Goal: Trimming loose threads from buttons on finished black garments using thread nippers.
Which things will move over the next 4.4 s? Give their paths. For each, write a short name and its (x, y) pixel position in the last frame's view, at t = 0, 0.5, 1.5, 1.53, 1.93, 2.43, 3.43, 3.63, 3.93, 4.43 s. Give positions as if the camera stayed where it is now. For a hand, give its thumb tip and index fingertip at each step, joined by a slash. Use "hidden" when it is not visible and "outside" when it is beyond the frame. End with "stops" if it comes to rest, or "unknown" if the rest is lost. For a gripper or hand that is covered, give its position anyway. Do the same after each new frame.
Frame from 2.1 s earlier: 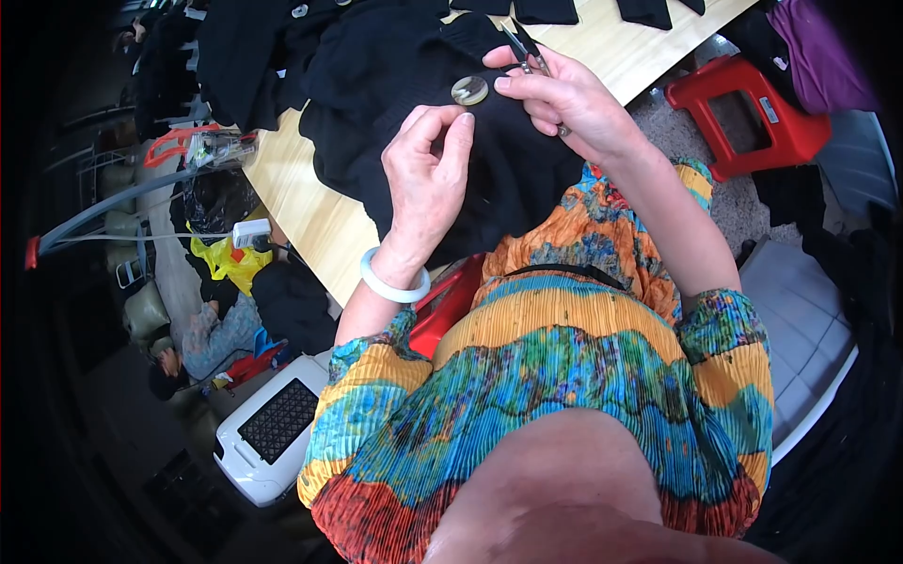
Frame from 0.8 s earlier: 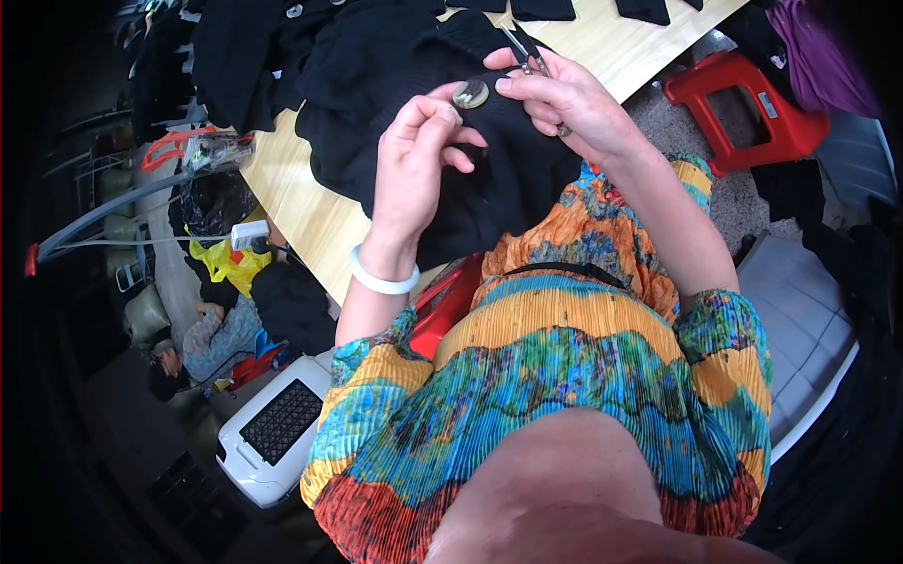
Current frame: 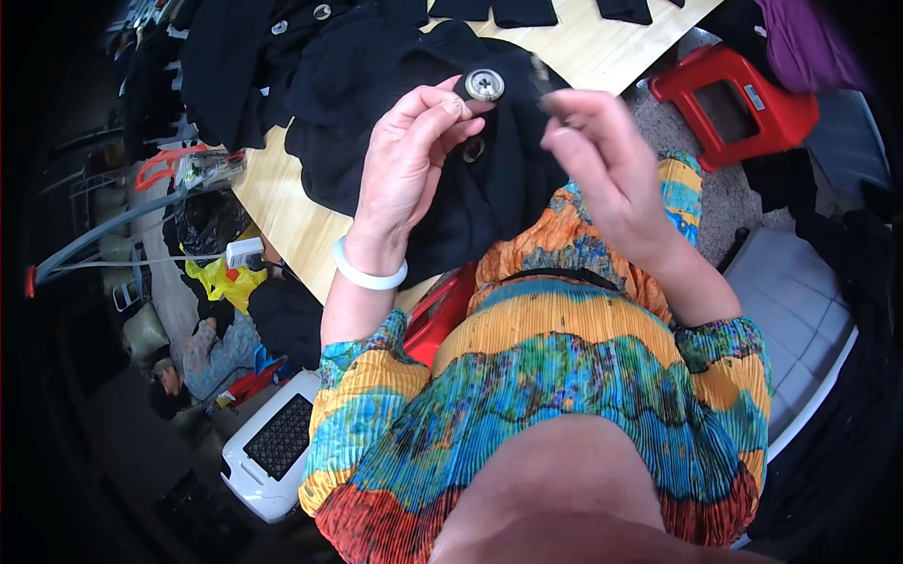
metal thread nippers: (553, 110) (493, 113) (546, 17) (539, 18) (524, 83) (508, 128) (519, 117) (515, 101) (510, 72) (526, 58)
black buttoned cardigan: (437, 127) (443, 123) (444, 131) (439, 127) (426, 131) (428, 137) (430, 136) (433, 136) (419, 134) (420, 140)
left hand: (449, 101)/(465, 105) (473, 119)/(482, 122) (406, 161)/(424, 105) (398, 162)/(417, 100) (431, 154)/(437, 119) (447, 156)/(452, 126) (438, 136)/(445, 109) (458, 164)/(429, 143) (467, 206)/(459, 183) (416, 180)/(423, 135)
right hand: (549, 138)/(548, 115) (509, 121)/(499, 132) (506, 35)/outside (503, 35)/outside (494, 104)/(485, 55) (479, 143)/(464, 108) (485, 143)/(486, 87) (479, 133)/(480, 86) (474, 108)/(476, 57) (489, 84)/(492, 35)

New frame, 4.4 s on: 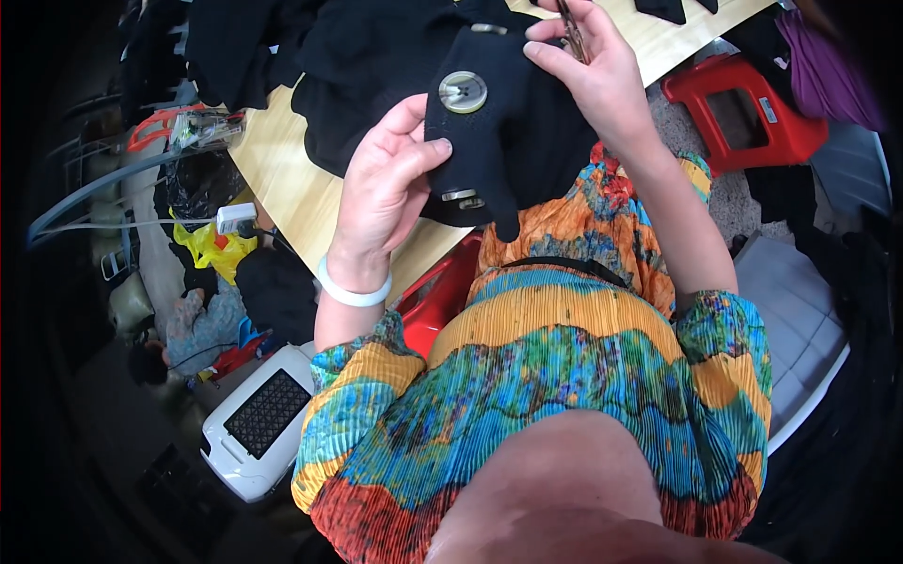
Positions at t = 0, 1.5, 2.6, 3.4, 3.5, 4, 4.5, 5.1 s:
metal thread nippers: (573, 34) (508, 63) (520, 66) (512, 77) (513, 76) (560, 76) (501, 116) (495, 120)
black buttoned cardigan: (451, 102) (429, 106) (456, 95) (456, 99) (457, 99) (461, 98) (460, 94) (456, 91)
left hand: (443, 143)/(455, 97) (426, 101)/(430, 104) (440, 108)/(441, 106) (452, 117)/(449, 114) (445, 117)/(445, 118) (436, 100)/(448, 100) (465, 113)/(470, 112) (490, 145)/(489, 136)
right hand: (532, 54)/(540, 6) (485, 96)/(477, 49) (494, 101)/(483, 52) (493, 116)/(475, 69) (493, 116)/(475, 69) (530, 82)/(539, 50) (519, 122)/(497, 129) (510, 127)/(504, 138)

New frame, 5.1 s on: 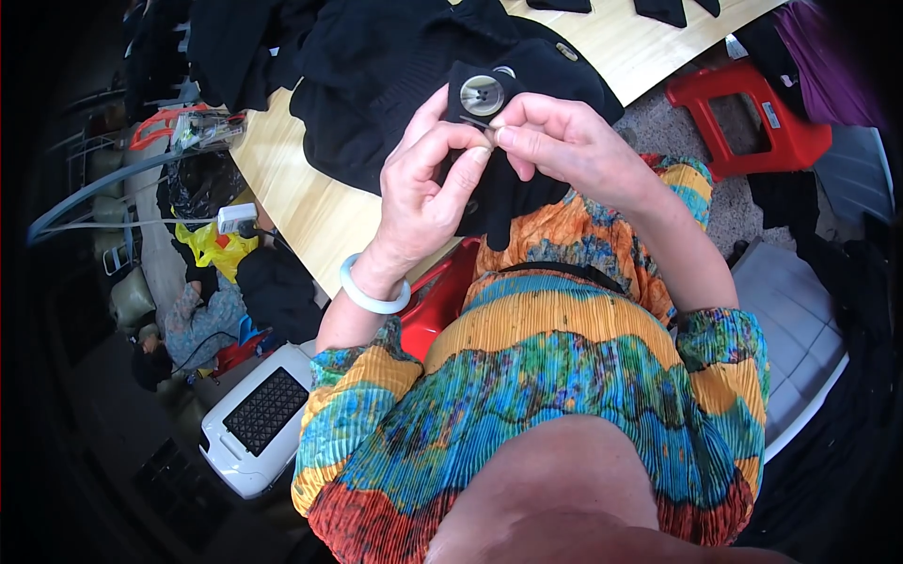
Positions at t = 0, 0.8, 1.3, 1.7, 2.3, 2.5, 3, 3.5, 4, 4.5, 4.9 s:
metal thread nippers: (487, 128) (532, 37) (547, 25) (552, 69) (518, 75) (523, 65) (524, 70) (525, 76) (520, 77) (465, 60) (455, 78)
black buttoned cardigan: (449, 99) (446, 97) (450, 95) (448, 94) (451, 98) (450, 100) (447, 99) (448, 104) (440, 76) (421, 92) (426, 92)
left hand: (483, 152)/(481, 143) (336, 119)/(337, 115) (406, 122)/(429, 89) (413, 115)/(434, 81) (445, 120)/(461, 87) (445, 127)/(443, 76) (455, 122)/(434, 87) (432, 110)/(433, 113) (475, 129)/(495, 140) (445, 73)/(461, 73) (440, 77)/(459, 68)
right hand: (501, 135)/(497, 145) (503, 65)/(509, 32) (516, 46)/(520, 60) (504, 88)/(509, 32) (483, 95)/(491, 42) (498, 99)/(494, 56) (491, 99)/(499, 53) (496, 102)/(500, 64) (499, 104)/(503, 64) (464, 67)/(473, 31) (455, 86)/(461, 50)

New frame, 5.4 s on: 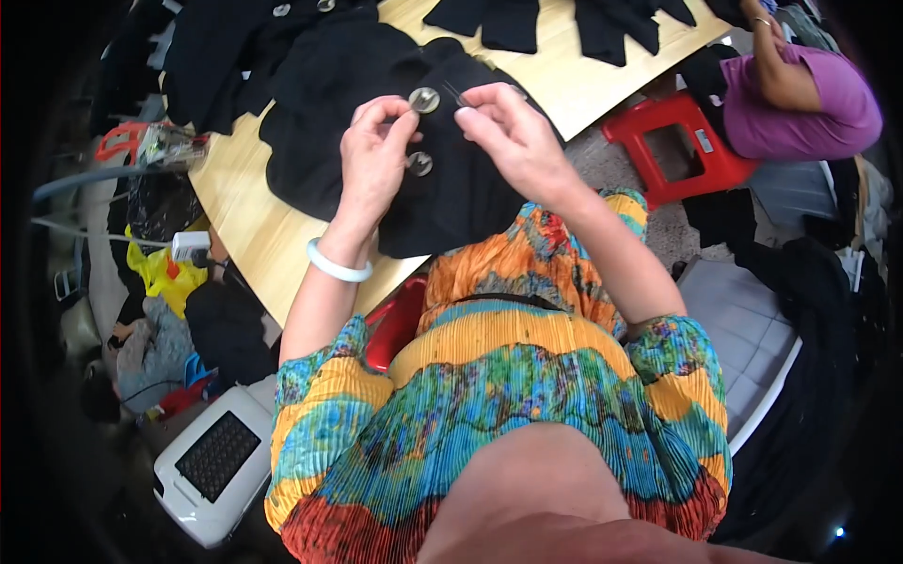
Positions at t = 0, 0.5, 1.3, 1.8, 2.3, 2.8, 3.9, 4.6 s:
metal thread nippers: (464, 103) (453, 143) (437, 142) (433, 140) (421, 138) (488, 76) (514, 115) (471, 127)
black buttoned cardigan: (402, 134) (402, 153) (401, 155) (402, 150) (401, 148) (407, 139) (421, 133) (422, 149)
left hand: (414, 113)/(415, 110) (416, 122)/(421, 115) (412, 134)/(411, 127) (402, 130)/(403, 128) (414, 140)/(412, 140) (365, 81)/(380, 80) (407, 150)/(409, 100) (401, 160)/(378, 136)
right hand: (460, 117)/(466, 105) (461, 153)/(460, 157) (445, 150)/(450, 163) (438, 146)/(447, 161) (429, 142)/(434, 153) (457, 93)/(460, 57) (483, 132)/(483, 87) (449, 149)/(449, 88)

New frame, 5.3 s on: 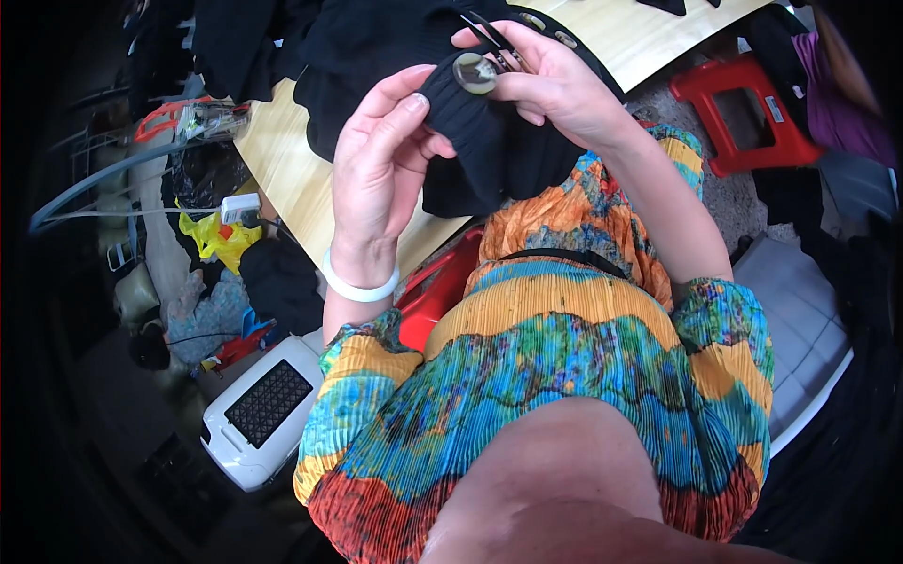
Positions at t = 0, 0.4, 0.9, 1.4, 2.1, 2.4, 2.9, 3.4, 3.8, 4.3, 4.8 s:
metal thread nippers: (501, 51) (507, 68) (485, 99) (509, 50) (506, 70) (508, 70) (507, 69) (490, 125) (490, 119) (523, 92) (559, 72)
black buttoned cardigan: (451, 87) (455, 88) (451, 90) (452, 94) (451, 96) (450, 95) (455, 94) (451, 94) (453, 93) (450, 95) (435, 104)
left hand: (410, 93)/(425, 67) (436, 108)/(427, 69) (451, 109)/(429, 63) (436, 112)/(418, 68) (450, 122)/(446, 97) (455, 113)/(451, 97) (455, 119)/(456, 125) (447, 100)/(455, 106) (463, 108)/(469, 113) (377, 129)/(388, 132) (297, 180)/(288, 170)
right hand: (493, 88)/(462, 42) (477, 85)/(483, 29) (482, 92)/(457, 57) (481, 70)/(470, 42) (478, 96)/(466, 63) (483, 88)/(464, 69) (482, 97)/(473, 70) (512, 130)/(490, 135) (503, 125)/(487, 141) (524, 108)/(511, 92) (541, 86)/(540, 70)

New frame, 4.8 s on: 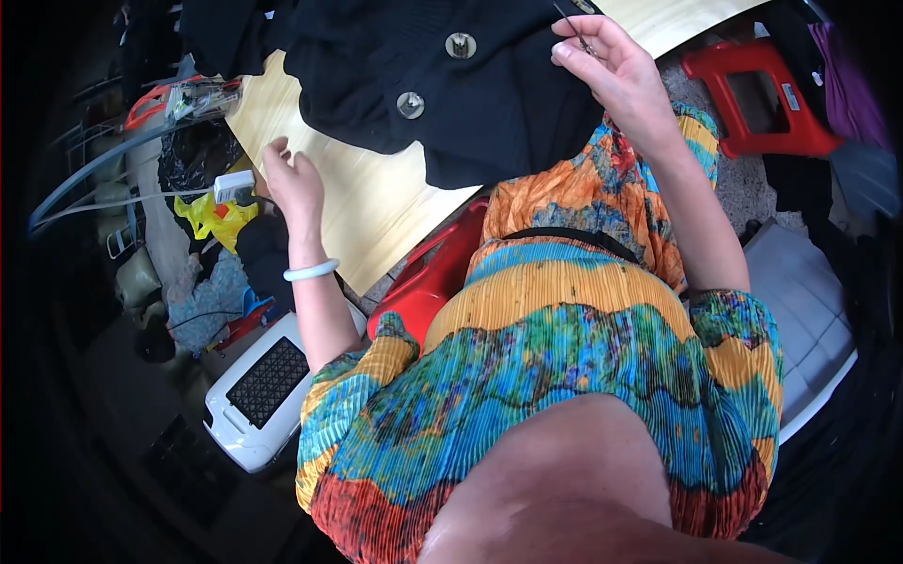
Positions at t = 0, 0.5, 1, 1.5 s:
metal thread nippers: (581, 39) (580, 64) (628, 27) (591, 99)
black buttoned cardigan: (444, 68) (460, 63) (453, 46) (455, 42)
left hand: (293, 150)/(284, 140) (467, 101)/(478, 92) (303, 151)/(296, 147) (437, 32)/outside
right hand: (563, 53)/(561, 36) (560, 74)/(555, 54) (596, 29)/(602, 3) (593, 116)/(565, 78)

